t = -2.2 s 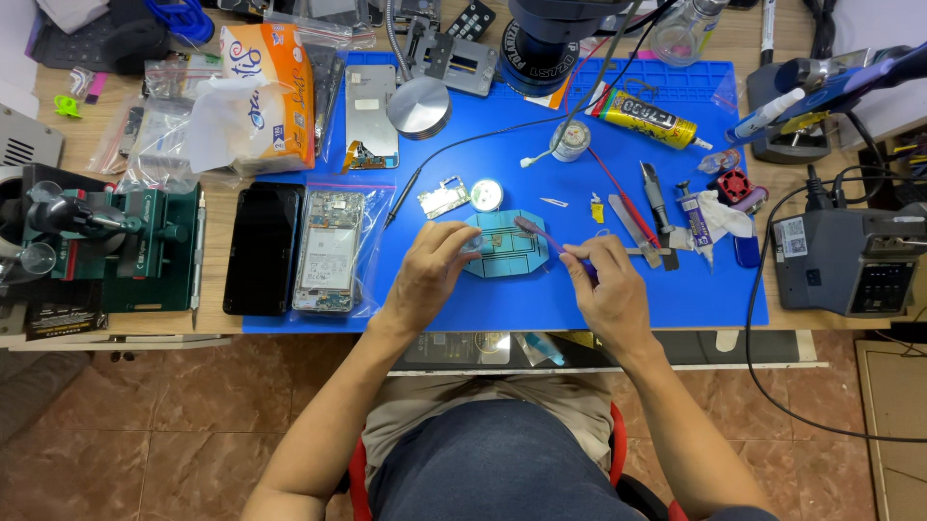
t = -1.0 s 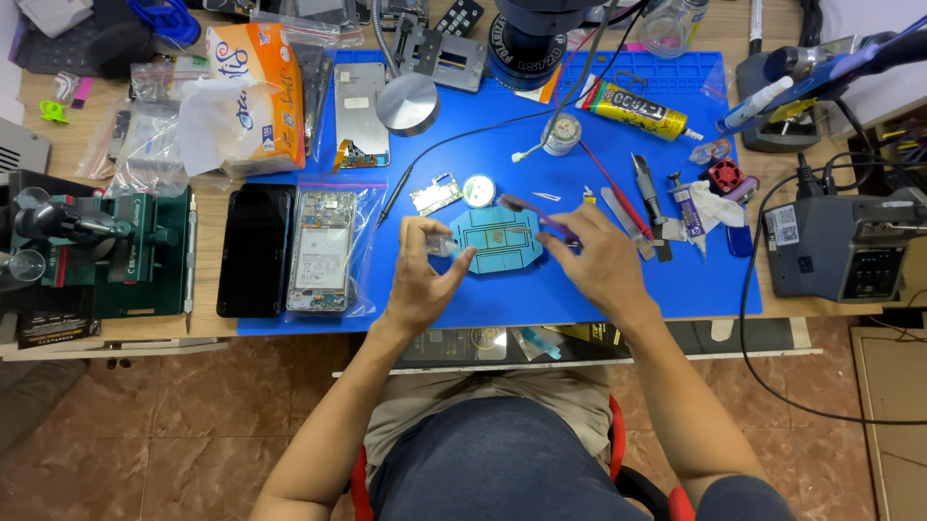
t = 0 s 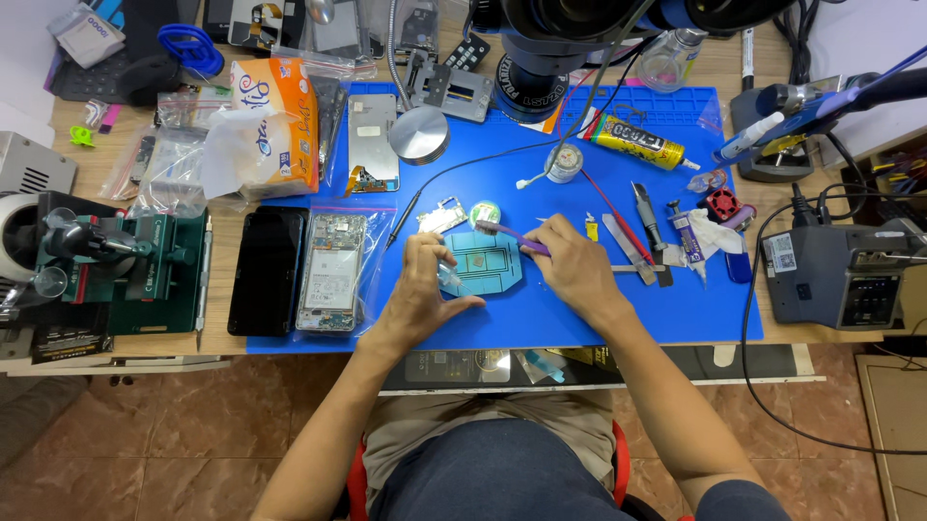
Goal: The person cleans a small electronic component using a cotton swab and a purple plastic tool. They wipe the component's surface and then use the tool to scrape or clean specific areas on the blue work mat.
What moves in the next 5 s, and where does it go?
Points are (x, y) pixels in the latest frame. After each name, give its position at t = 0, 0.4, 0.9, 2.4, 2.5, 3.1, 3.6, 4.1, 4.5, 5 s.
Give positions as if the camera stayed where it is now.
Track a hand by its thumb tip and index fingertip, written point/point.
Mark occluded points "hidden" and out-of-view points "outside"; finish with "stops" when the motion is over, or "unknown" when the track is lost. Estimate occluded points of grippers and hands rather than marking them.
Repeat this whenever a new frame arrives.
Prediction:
purple toothbrush: (527, 242) (513, 238) (544, 252) (529, 272) (531, 267) (497, 265) (468, 259) (466, 258) (487, 247) (477, 254)
small clear dropper bottle: (442, 271) (428, 271) (445, 264) (429, 253) (426, 254) (403, 249) (390, 249) stops
left hand: (480, 298)/(450, 264) (442, 281)/(427, 258) (456, 271)/(463, 247) (441, 254)/(434, 233) (439, 255)/(433, 235) (405, 254)/(411, 232) (390, 258)/(396, 235) stops
right hand: (525, 249)/(528, 244) (504, 247)/(506, 237) (556, 256)/(546, 251) (537, 279)/(536, 278) (539, 275)/(537, 274) (492, 268)/(492, 260) (481, 273)/(477, 251) (478, 274)/(474, 251) (496, 262)/(493, 244) (483, 268)/(485, 262)

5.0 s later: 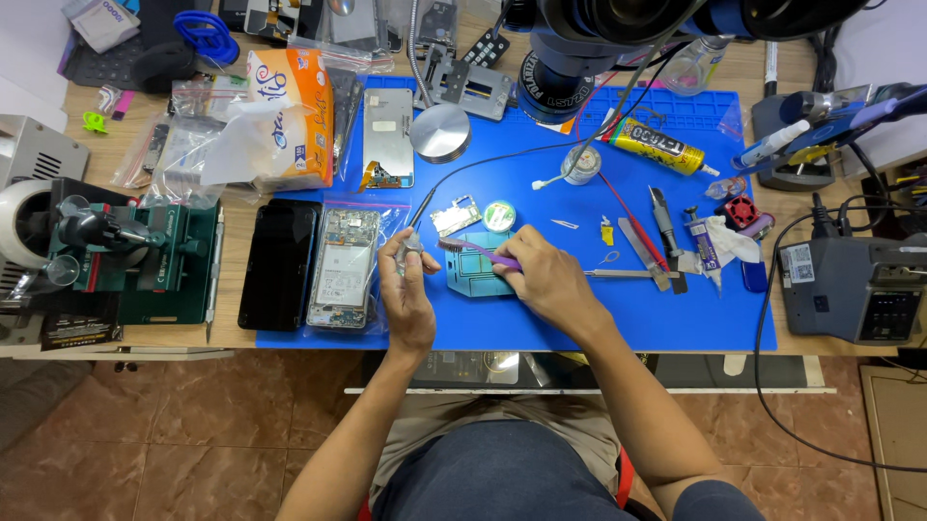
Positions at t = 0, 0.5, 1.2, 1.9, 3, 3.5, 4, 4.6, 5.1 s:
purple toothbrush: (492, 255) (511, 243) (518, 249) (578, 241) (561, 273) (549, 277) (567, 272) (557, 273) (547, 283)
small clear dropper bottle: (408, 246) (408, 250) (412, 250) (469, 267) (464, 258) (465, 263) (480, 264) (456, 256) (457, 255)
left hand: (408, 256)/(414, 232) (411, 256)/(416, 232) (418, 256)/(419, 233) (481, 277)/(484, 250) (474, 266)/(473, 241) (474, 269)/(476, 244) (486, 272)/(493, 250) (466, 263)/(463, 238) (466, 263)/(464, 238)
right hand: (498, 269)/(500, 263) (510, 257)/(512, 256) (512, 262)/(513, 258) (587, 247)/(583, 245) (568, 279)/(568, 279) (557, 280)/(561, 287) (575, 277)/(574, 281) (565, 275)/(565, 277) (550, 286)/(552, 288)

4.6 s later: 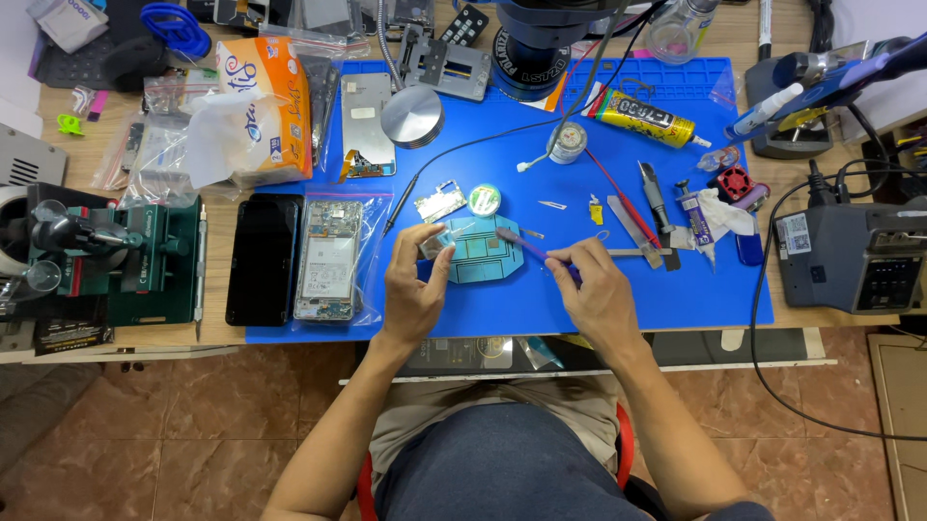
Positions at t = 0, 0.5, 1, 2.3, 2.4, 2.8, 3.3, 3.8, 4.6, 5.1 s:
purple toothbrush: (542, 256) (531, 267) (522, 273) (553, 258) (552, 257) (544, 253) (554, 249) (554, 254) (548, 255) (533, 271)
small clear dropper bottle: (437, 243) (438, 243) (437, 244) (467, 251) (467, 250) (446, 242) (466, 250) (470, 251) (445, 241) (446, 241)
left hand: (448, 250)/(443, 225) (448, 250)/(444, 225) (447, 249)/(440, 221) (471, 260)/(476, 238) (472, 261)/(476, 237) (453, 250)/(451, 224) (472, 259)/(476, 235) (473, 258)/(480, 236) (454, 249)/(448, 221) (455, 250)/(452, 221)
right hand: (549, 258)/(550, 260) (535, 270)/(537, 272) (525, 279)/(529, 280) (558, 263)/(559, 263) (557, 262)/(558, 263) (550, 259)/(553, 261) (562, 254)/(565, 258) (560, 258)/(561, 260) (551, 260)/(558, 264) (535, 275)/(541, 279)

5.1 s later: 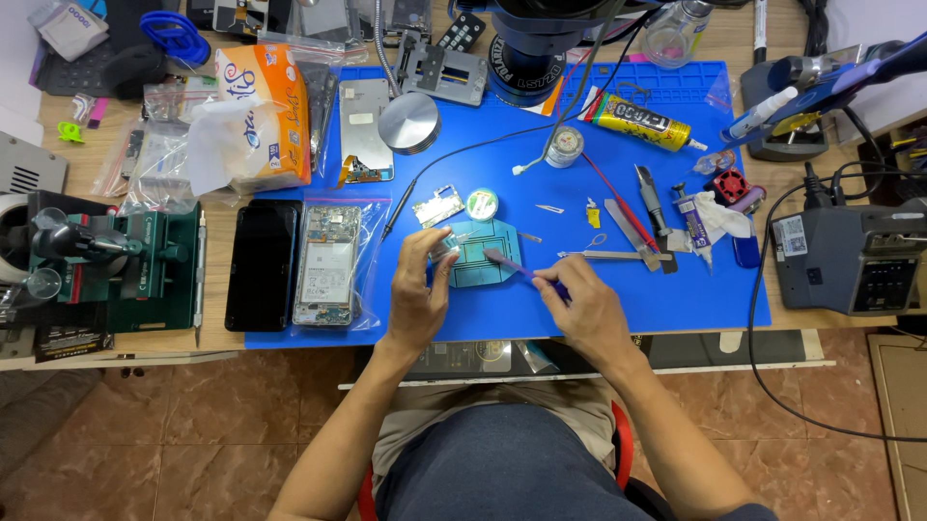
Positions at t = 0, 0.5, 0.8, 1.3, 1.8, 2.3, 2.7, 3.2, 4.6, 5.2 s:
purple toothbrush: (530, 275) (526, 280) (527, 275) (524, 283) (530, 282) (529, 283) (558, 260) (550, 260) (561, 255) (562, 254)
small clear dropper bottle: (443, 246) (444, 245) (443, 244) (442, 245) (446, 247) (450, 248) (463, 256) (464, 257) (455, 257) (463, 258)
left hand: (453, 254)/(449, 226) (452, 254)/(448, 226) (450, 254)/(447, 226) (450, 254)/(447, 226) (454, 254)/(450, 226) (454, 258)/(456, 232) (466, 264)/(473, 241) (466, 266)/(473, 245) (461, 264)/(465, 240) (466, 268)/(475, 246)
right hand: (532, 279)/(539, 283) (528, 285)/(533, 288) (530, 280)/(535, 285) (528, 288)/(532, 290) (534, 286)/(537, 290) (531, 288)/(536, 291) (562, 262)/(560, 265) (555, 263)/(555, 267) (566, 260)/(565, 265) (568, 258)/(566, 261)

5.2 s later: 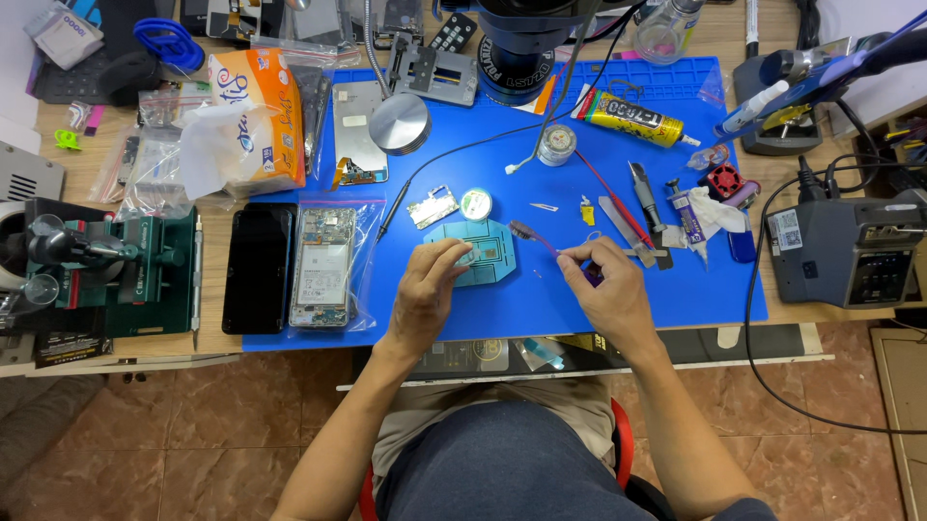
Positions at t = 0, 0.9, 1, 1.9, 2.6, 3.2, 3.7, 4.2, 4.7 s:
purple toothbrush: (558, 252) (524, 276) (527, 271) (528, 275) (529, 273) (595, 211) (536, 265) (598, 221) (598, 221)
small clear dropper bottle: (459, 258) (408, 233) (407, 237) (413, 242) (412, 242) (416, 240) (427, 243) (434, 244) (435, 239)
left hand: (462, 267)/(470, 245) (418, 244)/(407, 216) (417, 246)/(408, 221) (423, 253)/(412, 227) (421, 252)/(414, 227) (425, 250)/(413, 225) (437, 252)/(426, 224) (444, 253)/(433, 224) (446, 249)/(435, 222)
right hand: (563, 255)/(561, 259) (527, 283)/(532, 287) (533, 277)/(536, 283) (528, 285)/(537, 290) (530, 280)/(542, 290) (594, 220)/(601, 219) (538, 269)/(543, 270) (631, 105)/(632, 106) (602, 36)/(608, 13)

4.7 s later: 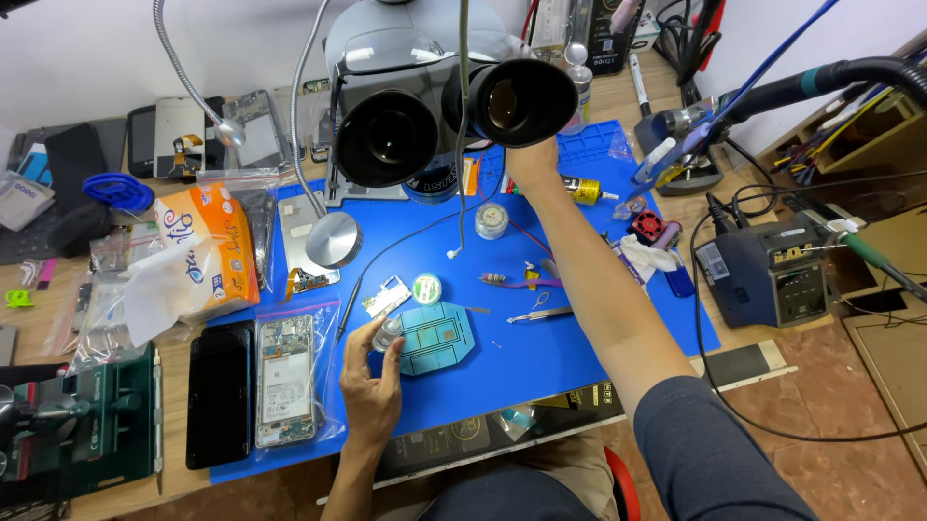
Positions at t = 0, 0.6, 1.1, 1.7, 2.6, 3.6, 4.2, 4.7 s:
small clear dropper bottle: (387, 334) (383, 339) (384, 343) (385, 345) (382, 345) (384, 345) (383, 345) (400, 350)
small square chip: (449, 334) (449, 334) (449, 334) (449, 334) (440, 339) hidden (436, 369) (436, 369)
tiny dark chip: hidden hidden (436, 314) hidden hidden hidden (437, 336) (437, 336)
left hand: (399, 343)/(385, 319) (396, 348)/(380, 323) (397, 349)/(382, 325) (397, 351)/(381, 326) (394, 351)/(379, 327) (394, 352)/(380, 327) (394, 351)/(380, 327) (412, 354)/(403, 329)
right hand: (511, 123)/(512, 103) (519, 154)/(512, 148) (444, 327)/(442, 314) (450, 334)/(451, 331) (423, 321)/(441, 341) (440, 348)/(446, 341) (450, 367)/(448, 366) (537, 289)/(536, 281)

